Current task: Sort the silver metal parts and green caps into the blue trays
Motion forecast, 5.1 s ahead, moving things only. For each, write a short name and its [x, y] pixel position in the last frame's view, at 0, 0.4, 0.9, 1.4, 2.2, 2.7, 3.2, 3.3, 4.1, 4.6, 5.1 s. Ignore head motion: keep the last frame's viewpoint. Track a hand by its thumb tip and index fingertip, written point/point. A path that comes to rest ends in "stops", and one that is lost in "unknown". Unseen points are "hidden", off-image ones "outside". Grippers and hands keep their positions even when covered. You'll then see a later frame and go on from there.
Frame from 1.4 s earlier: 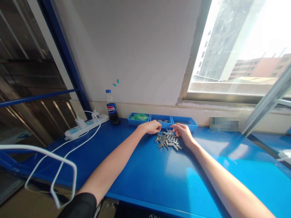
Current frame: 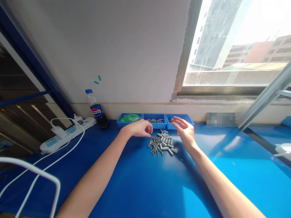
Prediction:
thin silver metal pin: hidden hidden hidden hidden hidden hidden hidden hidden hidden [150, 141] [158, 129]
left hand: [150, 138]/[151, 135] [148, 141]/[149, 140] [149, 136]/[148, 137] [154, 130]/[152, 132] [152, 133]/[154, 132] [149, 133]/[150, 136] [158, 132]/[158, 132] [158, 133]/[158, 133] [149, 143]/[151, 140] [146, 143]/[152, 137] [157, 128]/[155, 127]
right hand: [173, 123]/[173, 119] [175, 124]/[174, 121] [171, 126]/[171, 126] [169, 126]/[168, 128] [170, 124]/[170, 122] [174, 124]/[173, 120] [163, 130]/[162, 130] [162, 131]/[161, 131] [170, 124]/[169, 120] [172, 126]/[170, 126] [163, 130]/[161, 129]

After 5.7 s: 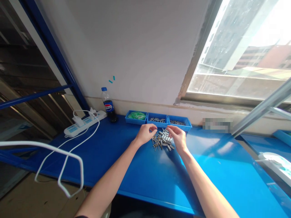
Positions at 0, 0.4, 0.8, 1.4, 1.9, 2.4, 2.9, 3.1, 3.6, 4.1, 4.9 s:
thin silver metal pin: hidden hidden [154, 137] [161, 128] [162, 130] hidden hidden hidden hidden hidden hidden
thin silver metal pin: hidden hidden hidden hidden hidden hidden hidden hidden [152, 134] [160, 131] hidden
left hand: [157, 130]/[158, 129] [154, 136]/[157, 134] [152, 137]/[157, 134] [160, 130]/[160, 128] [162, 131]/[161, 131] [155, 136]/[156, 134] [152, 136]/[156, 133] [151, 135]/[155, 133] [151, 135]/[156, 133] [158, 133]/[160, 127] [153, 135]/[158, 134]
right hand: [167, 127]/[167, 126] [172, 128]/[175, 120] [172, 128]/[173, 122] [167, 129]/[166, 127] [163, 132]/[163, 130] [171, 127]/[173, 120] [172, 128]/[171, 125] [172, 128]/[170, 125] [171, 128]/[169, 126] [163, 132]/[162, 130] [173, 127]/[173, 122]

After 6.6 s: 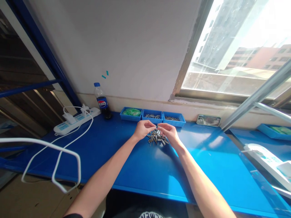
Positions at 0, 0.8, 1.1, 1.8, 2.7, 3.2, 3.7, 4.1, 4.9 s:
thin silver metal pin: [149, 136] [148, 136] [148, 136] [156, 128] hidden hidden hidden hidden hidden
left hand: [158, 128]/[154, 127] [146, 135]/[149, 133] [147, 135]/[149, 136] [155, 130]/[155, 126] [149, 135]/[150, 136] [149, 135]/[150, 135] [150, 130]/[151, 129] [155, 129]/[154, 126] [147, 131]/[151, 130]
right hand: [159, 127]/[158, 125] [165, 125]/[166, 119] [164, 126]/[165, 120] [158, 128]/[157, 128] [166, 124]/[165, 120] [166, 124]/[164, 122] [164, 125]/[162, 123] [158, 128]/[157, 126] [167, 124]/[168, 118]

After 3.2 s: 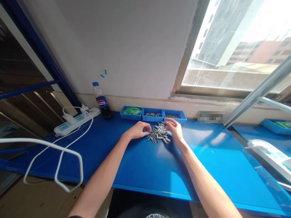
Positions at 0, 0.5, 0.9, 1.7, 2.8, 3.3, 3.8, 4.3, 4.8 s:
thin silver metal pin: hidden hidden hidden hidden [156, 127] [153, 130] [158, 126] [168, 114] hidden
left hand: [150, 133]/[151, 133] [151, 128]/[152, 127] [156, 127]/[154, 124] [148, 130]/[152, 128] [156, 128]/[157, 125] [152, 131]/[155, 127] [156, 128]/[158, 125] [151, 131]/[155, 129] [151, 133]/[153, 132]
right hand: [166, 122]/[165, 119] [165, 122]/[163, 121] [159, 126]/[158, 124] [168, 122]/[169, 115] [164, 121]/[162, 122] [170, 119]/[168, 118] [160, 125]/[159, 124] [168, 120]/[169, 116] [170, 120]/[169, 116]

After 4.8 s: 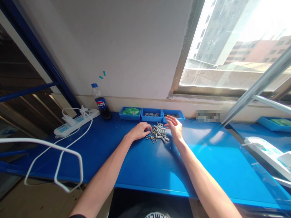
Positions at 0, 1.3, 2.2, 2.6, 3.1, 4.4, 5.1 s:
left hand: [150, 132]/[152, 132] [151, 132]/[151, 131] [152, 127]/[152, 126] [155, 124]/[153, 121] [151, 130]/[152, 126] [155, 127]/[155, 122] [152, 130]/[155, 130]
right hand: [168, 119]/[167, 116] [164, 121]/[163, 118] [161, 123]/[160, 121] [157, 125]/[156, 123] [165, 121]/[165, 115] [158, 125]/[156, 125] [164, 122]/[165, 115]

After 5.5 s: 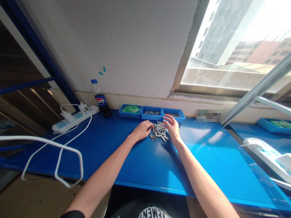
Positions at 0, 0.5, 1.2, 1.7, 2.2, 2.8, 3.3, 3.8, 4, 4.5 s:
thin silver metal pin: hidden hidden hidden hidden hidden hidden [151, 125] [156, 124] [156, 122] [161, 121]
left hand: [150, 129]/[154, 129] [145, 128]/[149, 126] [146, 125]/[151, 122] [154, 127]/[155, 117] [154, 127]/[157, 121] [150, 128]/[154, 128] [150, 125]/[153, 124] [155, 124]/[155, 119] [155, 123]/[153, 119] [154, 125]/[155, 122]
right hand: [164, 120]/[165, 115] [164, 120]/[164, 116] [163, 120]/[162, 118] [156, 125]/[155, 123] [155, 126]/[154, 126] [167, 119]/[168, 113] [164, 120]/[163, 117] [160, 122]/[159, 122] [159, 123]/[158, 122] [163, 120]/[162, 119]

